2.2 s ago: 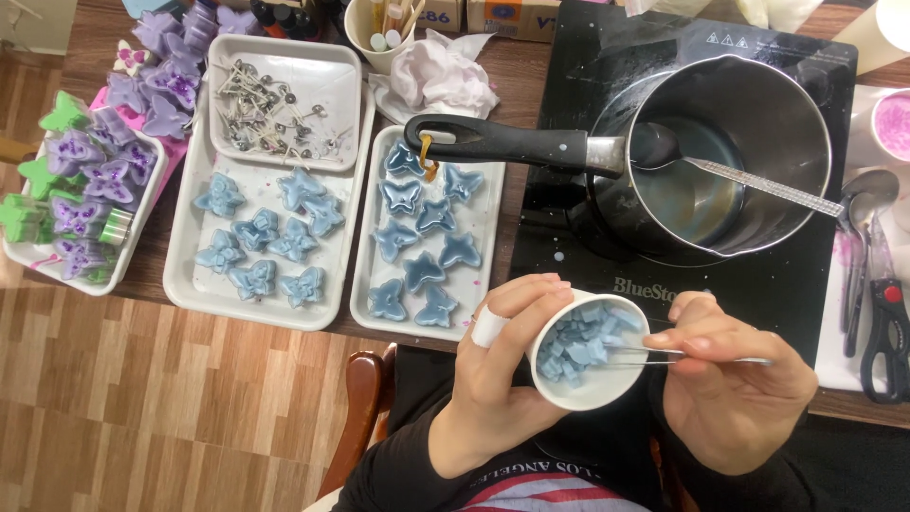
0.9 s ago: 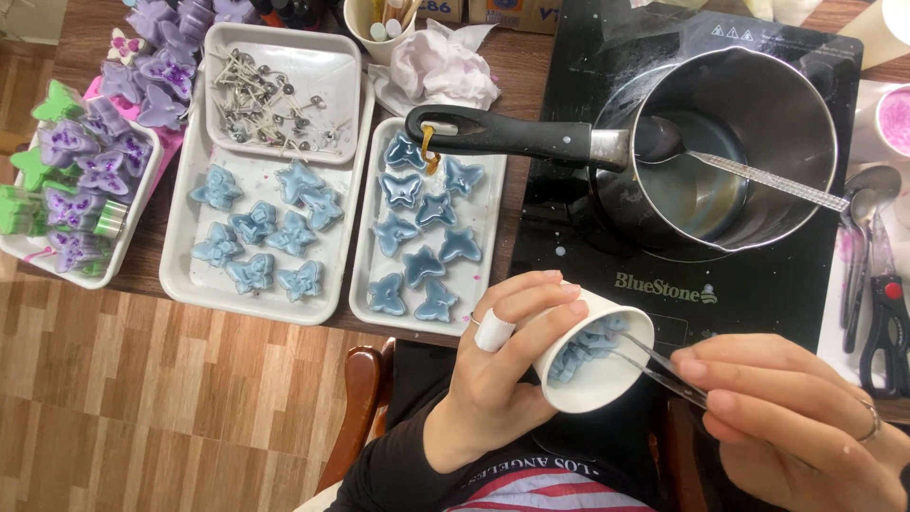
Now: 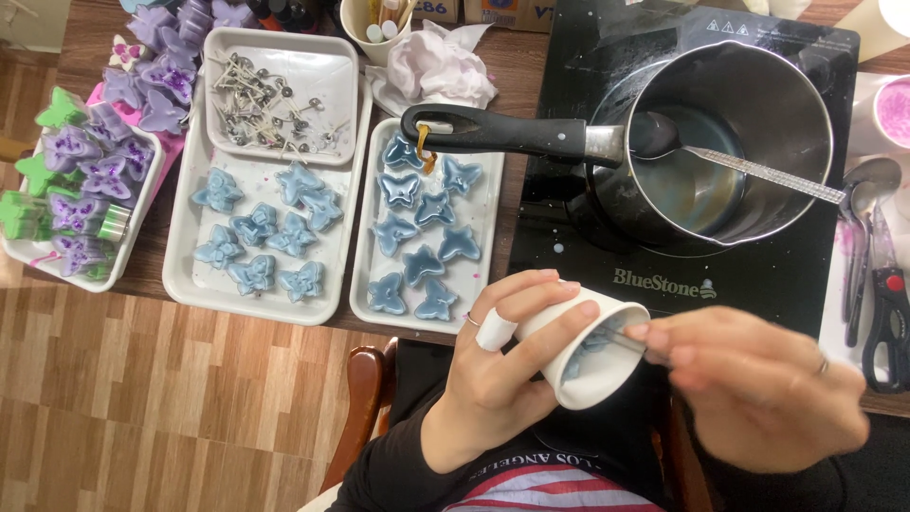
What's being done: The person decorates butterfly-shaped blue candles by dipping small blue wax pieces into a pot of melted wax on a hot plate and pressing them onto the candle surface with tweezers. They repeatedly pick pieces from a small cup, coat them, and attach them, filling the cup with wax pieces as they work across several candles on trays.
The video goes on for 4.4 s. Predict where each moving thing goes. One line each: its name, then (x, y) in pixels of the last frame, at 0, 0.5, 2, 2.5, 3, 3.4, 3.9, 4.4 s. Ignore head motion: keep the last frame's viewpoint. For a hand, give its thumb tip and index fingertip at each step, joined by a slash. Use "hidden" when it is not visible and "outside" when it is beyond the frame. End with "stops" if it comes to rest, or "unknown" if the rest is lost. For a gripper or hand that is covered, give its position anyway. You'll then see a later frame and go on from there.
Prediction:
white paper cup of blue wax pieces: (586, 348) (545, 261) (571, 222) stops
curved metal tweezers: (647, 346) (732, 311) (686, 327) (680, 335) (686, 381) (691, 379) (706, 360) (701, 372)
small light blue wax piece: hidden (625, 329) (615, 361) (606, 370) (609, 361) (608, 353) (605, 351) (607, 333)
left hand: (595, 358)/(594, 306) (562, 299)/(527, 217) (604, 386)/(617, 328) (607, 380)/(614, 352) (610, 377)/(607, 343) (608, 373)/(611, 333) (610, 370)/(609, 331) (614, 343)/(601, 318)
right hand: (662, 365)/(669, 353) (778, 298)/(759, 301) (724, 299)/(701, 300) (719, 309)/(699, 307) (737, 403)/(738, 378) (726, 401)/(730, 379) (755, 372)/(744, 350) (718, 374)/(721, 361)

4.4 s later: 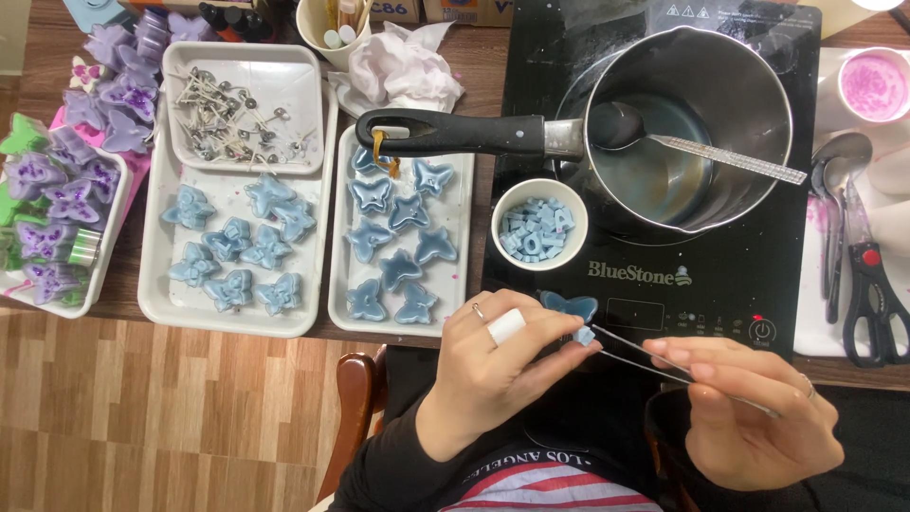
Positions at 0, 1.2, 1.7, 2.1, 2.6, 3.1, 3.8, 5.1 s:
curved metal tweezers: (680, 370) (682, 366) (664, 343) (647, 347) (640, 350) (639, 351) (636, 356) (659, 348)
small light blue wax piece: (583, 336) (588, 343) (593, 315) (587, 313) (584, 311) (585, 314) (587, 314) (583, 321)
blue butterfly candle with wax decorations: (569, 307) (569, 307) (569, 307) (569, 307) (569, 307) (569, 307) (569, 307) (569, 326)
left hand: (592, 345)/(576, 322) (602, 357)/(575, 325) (561, 341)/(523, 305) (554, 337)/(517, 301) (551, 336)/(514, 298) (549, 338)/(514, 300) (549, 338)/(512, 300) (555, 352)/(550, 280)
right hand: (697, 372)/(699, 358) (708, 360)/(707, 348) (680, 331)/(679, 329) (658, 337)/(664, 331) (642, 336)/(649, 337) (642, 337)/(652, 340) (638, 341)/(646, 343) (672, 341)/(676, 339)

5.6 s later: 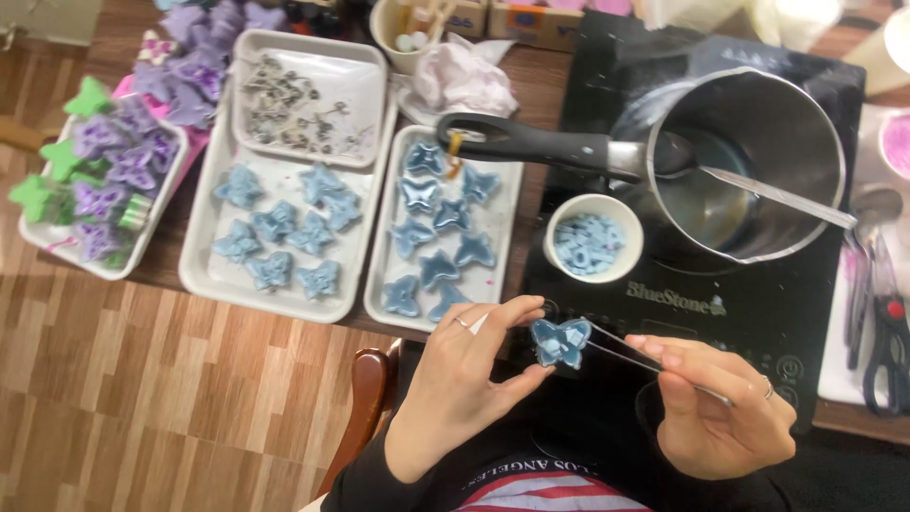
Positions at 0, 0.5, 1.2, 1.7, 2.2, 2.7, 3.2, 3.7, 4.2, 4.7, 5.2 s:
curved metal tweezers: (655, 364) (511, 330) (361, 245) (339, 194) (357, 197) (370, 201) (367, 201) (379, 201) (376, 199) (377, 197) (368, 195)
small light blue wax piece: (573, 336) (429, 310) (306, 246) (286, 184) (291, 174) (295, 171) (280, 163) (284, 164) hidden hidden hidden
blue butterfly candle with wax decorations: (560, 341) (411, 320) (285, 255) (266, 189) (269, 176) (272, 171) (251, 159) stops
left hand: (542, 369)/(536, 298) (419, 345)/(373, 281) (310, 281)/(257, 238) (285, 216)/(253, 185) (287, 198)/(262, 165) (292, 196)/(264, 160) (259, 180)/(250, 170) (305, 192)/(297, 176) (324, 205)/(308, 168) (326, 203)/(312, 155) (320, 204)/(275, 134)
right hand: (670, 358)/(675, 349) (521, 335)/(532, 320) (369, 250)/(365, 233) (353, 201)/(349, 180) (367, 200)/(364, 182) (378, 199)/(378, 184) (379, 199)/(377, 186) (392, 204)/(392, 188) (391, 203)/(389, 188) (389, 201)/(388, 185) (382, 198)/(381, 181)

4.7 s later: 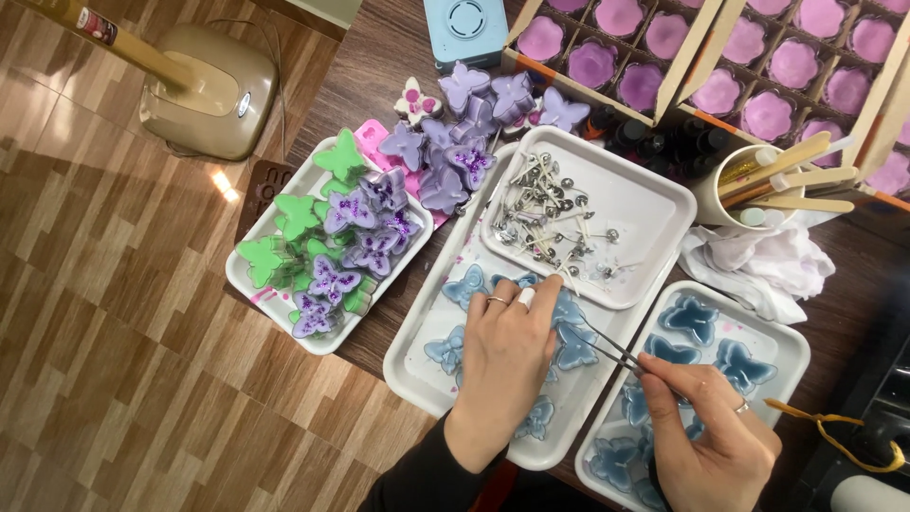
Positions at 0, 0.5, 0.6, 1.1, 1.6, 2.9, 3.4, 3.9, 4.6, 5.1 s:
curved metal tweezers: (628, 360) (634, 369) (645, 375) (734, 500) outside hidden hidden hidden outside outside
plain blue butterfly candle: (564, 309) (559, 310) (558, 315) (626, 438) outside outside outside outside outside outside
left hand: (547, 326)/(553, 275) (545, 330)/(532, 252) (544, 337)/(526, 253) (616, 465)/(607, 381) outside outside outside outside outside outside
right hand: (646, 374)/(651, 356) (656, 386)/(665, 369) (663, 394)/(673, 378) outside outside outside outside outside outside outside

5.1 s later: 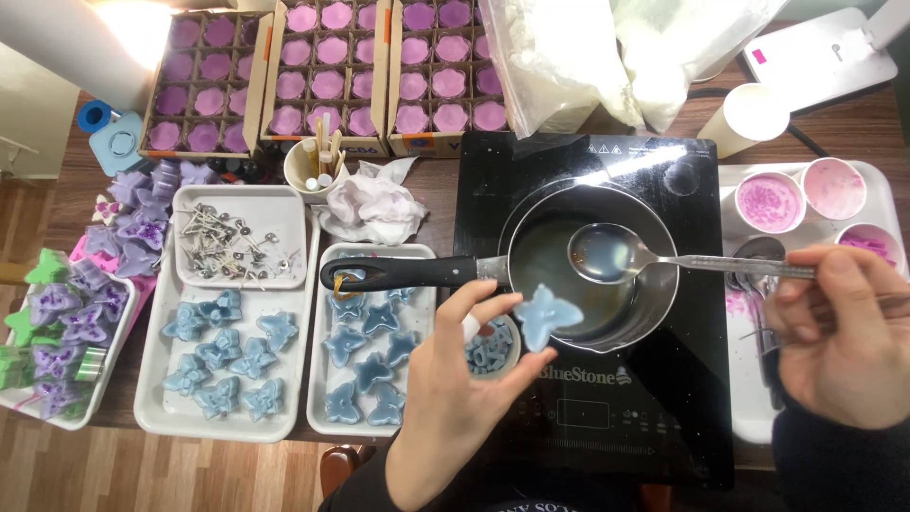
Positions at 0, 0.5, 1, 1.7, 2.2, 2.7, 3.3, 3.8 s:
plain blue butterfly candle: (545, 316) (569, 305) (582, 315) (578, 314) (577, 318) (579, 311) (566, 311) (567, 314)
long metal spoon with patterned handle: (700, 262) (705, 278) (714, 287) (716, 296) (710, 324) (706, 340) (713, 262) (644, 264)
left hand: (549, 352)/(486, 280) (567, 338)/(519, 263) (575, 346)/(538, 261) (578, 346)/(539, 261) (579, 348)/(533, 263) (579, 347)/(526, 263) (564, 347)/(520, 274) (571, 354)/(511, 276)
right hand: (836, 266)/(805, 273) (853, 271)/(822, 288) (868, 280)/(836, 292) (865, 301)/(852, 323) (874, 366)/(854, 348) (849, 402)/(850, 382) (860, 271)/(823, 282) (713, 268)/(698, 267)

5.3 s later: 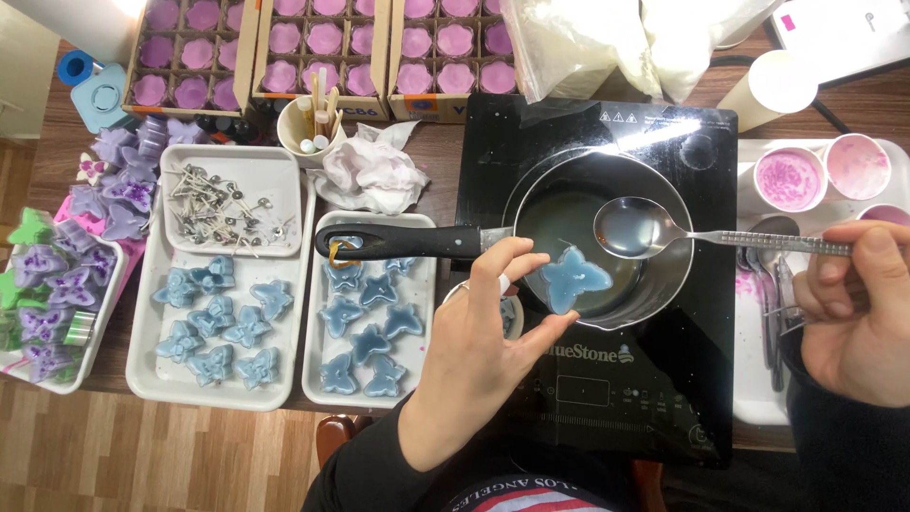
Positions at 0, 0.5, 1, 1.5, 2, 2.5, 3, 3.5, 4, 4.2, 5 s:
curved metal tweezers: (827, 338) (827, 338) (827, 338) (827, 338) (827, 338) (827, 338) (827, 338) (827, 338) (750, 385) (741, 386) (734, 385)
plain blue butterfly candle: (573, 279) (579, 286) (572, 289) (571, 287) (587, 288) (586, 320) (578, 334) (568, 388) (560, 378) (561, 372) (554, 375)
long metal spoon with patterned handle: (725, 238) (716, 254) (703, 268) (710, 268) (715, 238) (655, 262) (636, 272) (611, 266) stops
left hand: (571, 317)/(521, 241) (576, 315)/(533, 238) (577, 311)/(533, 236) (578, 317)/(533, 240) (584, 330)/(533, 253) (584, 363)/(530, 284) (574, 371)/(524, 301) (565, 428)/(530, 362) (556, 405)/(538, 363) (560, 398)/(540, 358) (529, 349)/(457, 266)
right hand: (877, 239)/(842, 254) (881, 245)/(843, 265) (873, 266)/(837, 284) (887, 259)/(858, 280) (868, 241)/(834, 258) (733, 258)/(712, 256) (702, 282)/(702, 268) (813, 343)/(771, 324) (829, 425)/(743, 371) (829, 430)/(737, 373) (820, 419)/(728, 375)

